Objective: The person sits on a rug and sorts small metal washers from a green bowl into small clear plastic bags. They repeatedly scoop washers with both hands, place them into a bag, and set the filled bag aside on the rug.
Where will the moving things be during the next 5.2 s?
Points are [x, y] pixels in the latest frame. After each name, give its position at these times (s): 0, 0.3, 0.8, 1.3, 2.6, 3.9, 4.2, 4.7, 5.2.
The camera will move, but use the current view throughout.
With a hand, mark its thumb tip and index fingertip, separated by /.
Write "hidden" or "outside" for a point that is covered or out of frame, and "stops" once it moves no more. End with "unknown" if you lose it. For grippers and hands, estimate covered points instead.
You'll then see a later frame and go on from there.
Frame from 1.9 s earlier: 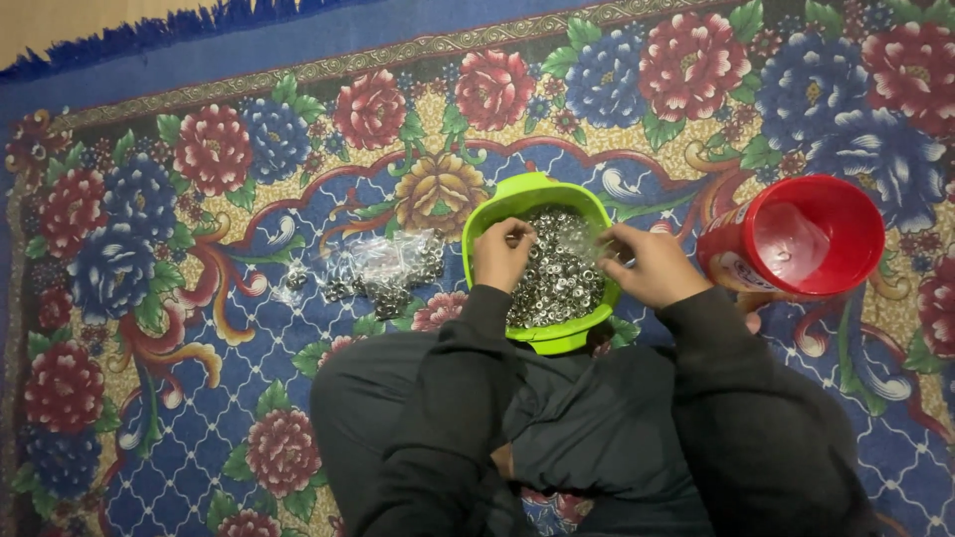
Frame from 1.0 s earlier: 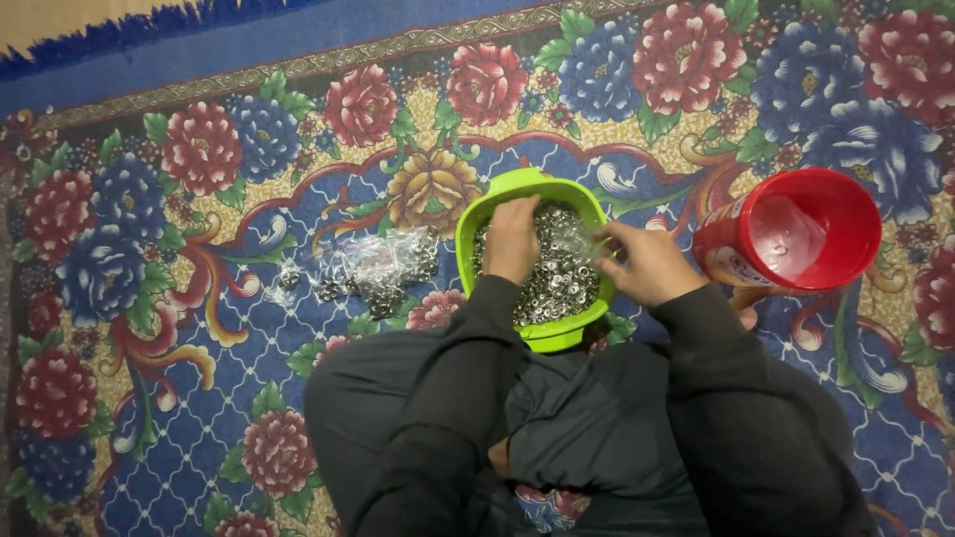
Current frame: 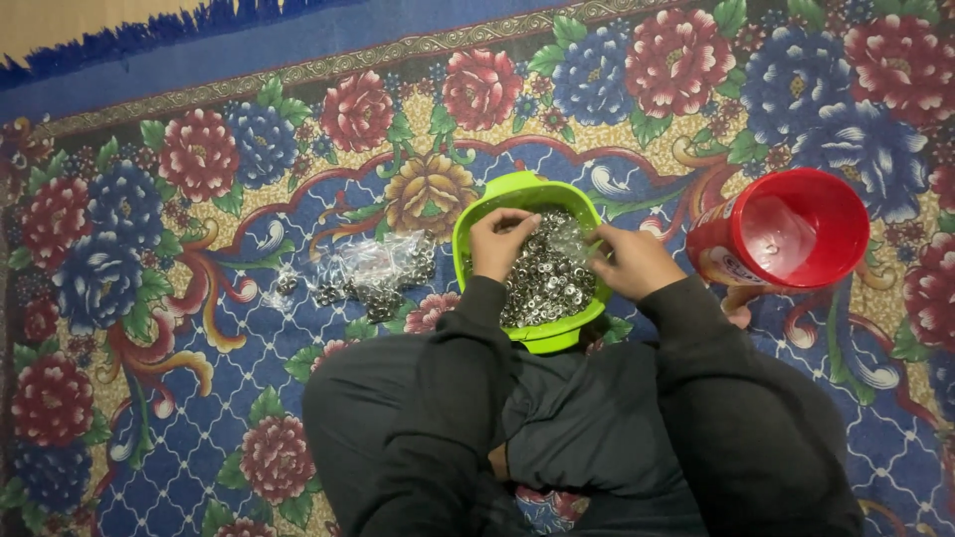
left hand: [539, 219]/[528, 217] [561, 227]/[552, 212] [559, 221]/[576, 233] [514, 241]/[516, 215] [517, 231]/[513, 224] [524, 221]/[528, 214] [541, 224]/[540, 221] [554, 230]/[553, 233] [562, 241]/[562, 237]

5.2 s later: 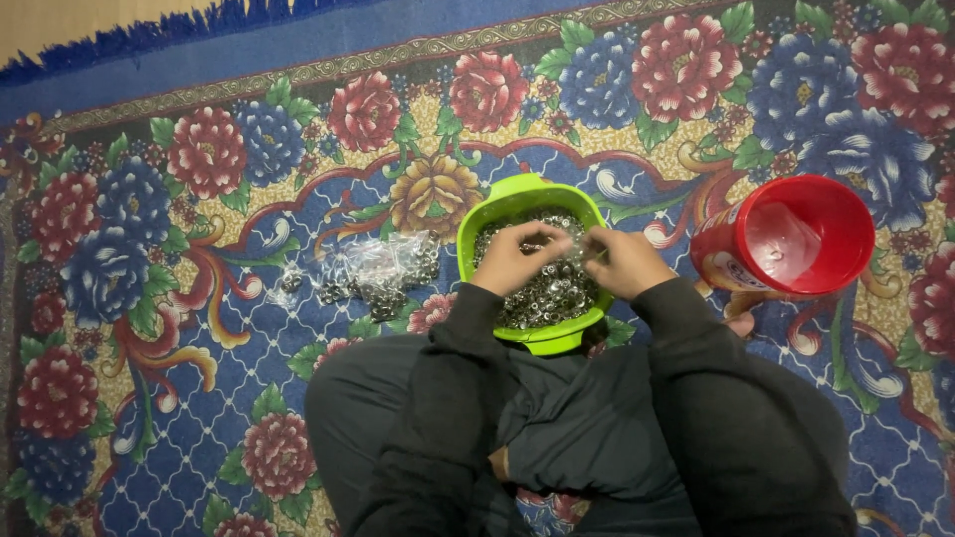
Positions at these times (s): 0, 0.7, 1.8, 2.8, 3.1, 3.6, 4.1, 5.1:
small clear plastic bag: [582, 246] [542, 260] [504, 240] stops
left hand: [566, 243]/[567, 239] [540, 287]/[538, 282] [511, 251]/[500, 238] stops
right hand: [586, 267]/[583, 253] [551, 269]/[545, 255] [552, 297]/[545, 265] [537, 268]/[526, 250] [561, 274]/[559, 244] [542, 269]/[538, 261] [535, 231]/[523, 235] [571, 279]/[564, 254]

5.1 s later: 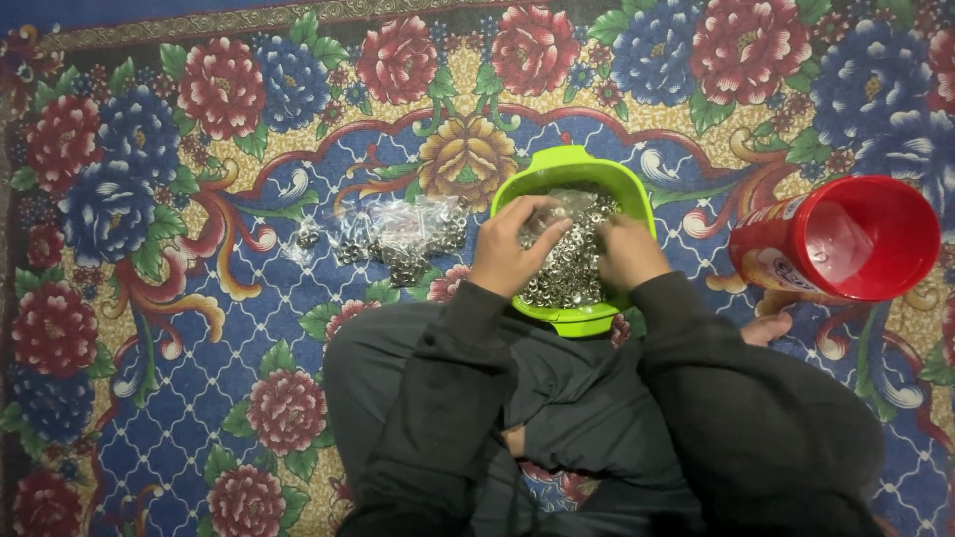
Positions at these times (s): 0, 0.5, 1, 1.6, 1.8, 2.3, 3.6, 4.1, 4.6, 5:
small clear plastic bag: [552, 213] [553, 212] [555, 212] [571, 211] [574, 211] [571, 213] [561, 210] [572, 217] [569, 220] [558, 213]
left hand: [566, 223]/[559, 208] [565, 224]/[558, 209] [566, 223]/[559, 207] [570, 230]/[563, 214] [570, 232]/[562, 213] [574, 233]/[566, 214] [567, 223]/[559, 210] [570, 242]/[562, 213] [573, 245]/[567, 215] [570, 231]/[559, 207]
right hand: [603, 260]/[598, 233] [593, 261]/[591, 254] [570, 264]/[564, 254] [607, 191]/[612, 182] [606, 191]/[620, 183] [601, 206]/[592, 194] [584, 236]/[579, 229] [600, 200]/[606, 185] [591, 211]/[589, 199] [579, 256]/[578, 232]

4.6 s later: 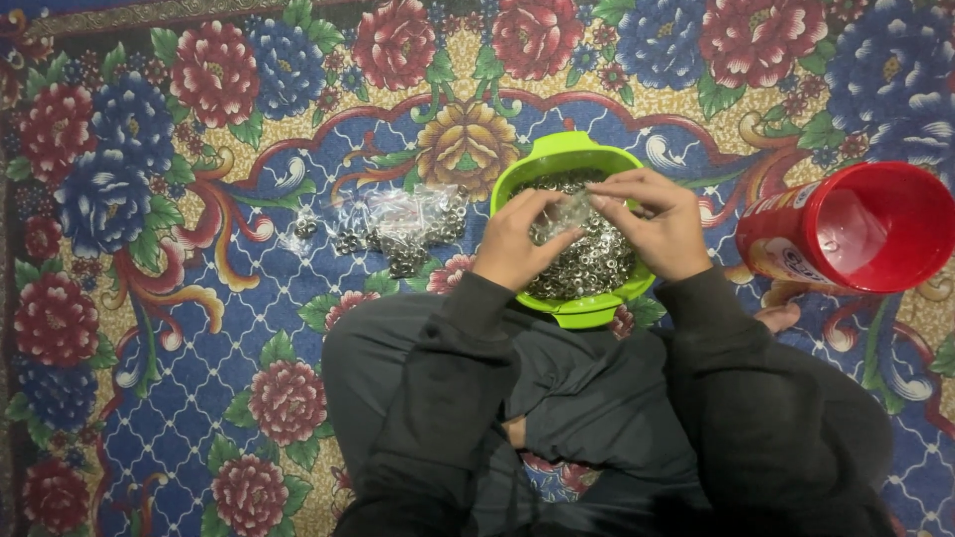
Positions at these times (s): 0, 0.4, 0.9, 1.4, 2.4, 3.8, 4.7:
right hand: [593, 199]/[591, 187] [581, 246]/[581, 221] [588, 248]/[578, 254] [576, 289]/[575, 262] [587, 252]/[569, 248] [567, 255]/[553, 237] [567, 254]/[561, 240]

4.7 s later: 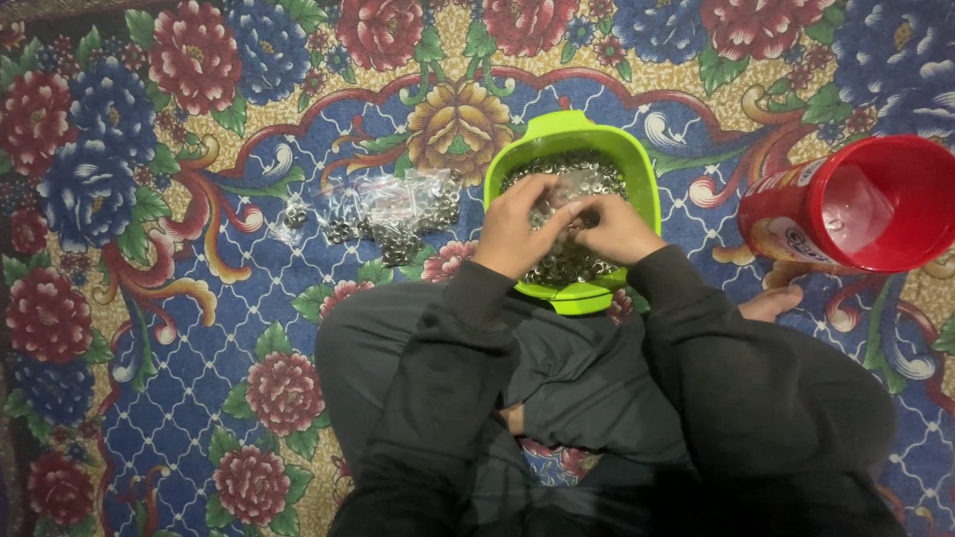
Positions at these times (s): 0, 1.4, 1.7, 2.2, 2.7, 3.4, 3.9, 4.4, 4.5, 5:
small clear plastic bag: [569, 191] [566, 192] [566, 191] [564, 182] [608, 176] [655, 154] [652, 157] stops
left hand: [576, 205]/[565, 188] [574, 204]/[567, 190] [576, 204]/[566, 189] [566, 195]/[559, 183] [554, 171]/[554, 164] [570, 213]/[567, 202] [549, 191]/[554, 154] [555, 188]/[553, 179] [557, 187]/[552, 180] [563, 190]/[561, 181]
right hand: [564, 238]/[558, 223] [578, 262]/[572, 241] [575, 253]/[570, 242] [594, 202]/[577, 174] [586, 185]/[587, 156] [613, 170]/[642, 137] [618, 169]/[639, 131] [615, 176]/[631, 141] stops

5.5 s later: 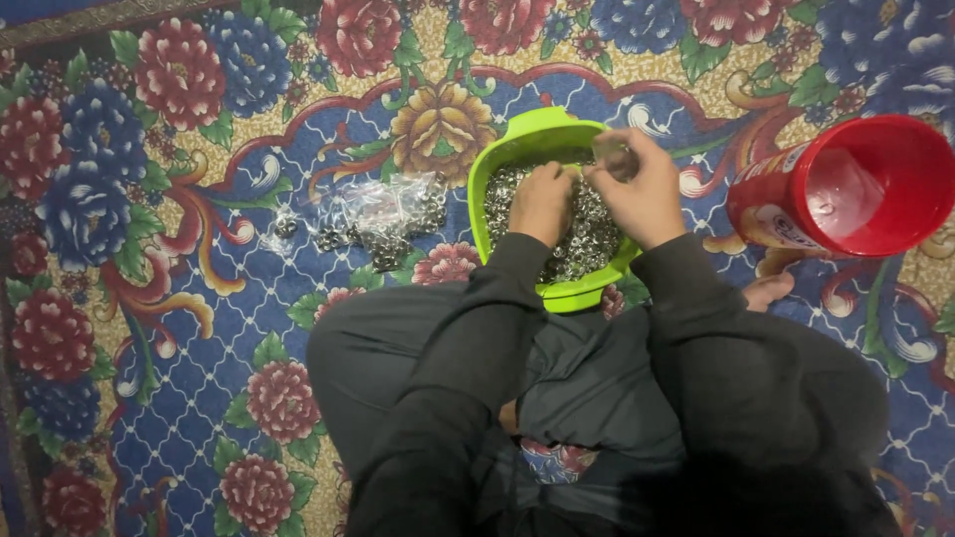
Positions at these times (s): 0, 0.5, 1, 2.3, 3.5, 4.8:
small clear plastic bag: [613, 155] [607, 154] [590, 174] [573, 182] [590, 171] [579, 179]
left hand: [564, 197]/[574, 185] [556, 191]/[547, 184] [541, 187]/[536, 184] [547, 175]/[540, 165] [524, 224]/[522, 198] [558, 182]/[559, 176]
right hand: [588, 170]/[595, 139] [594, 170]/[593, 139] [581, 199]/[578, 175] [578, 206]/[571, 185] [579, 185]/[580, 164] [578, 194]/[574, 176]

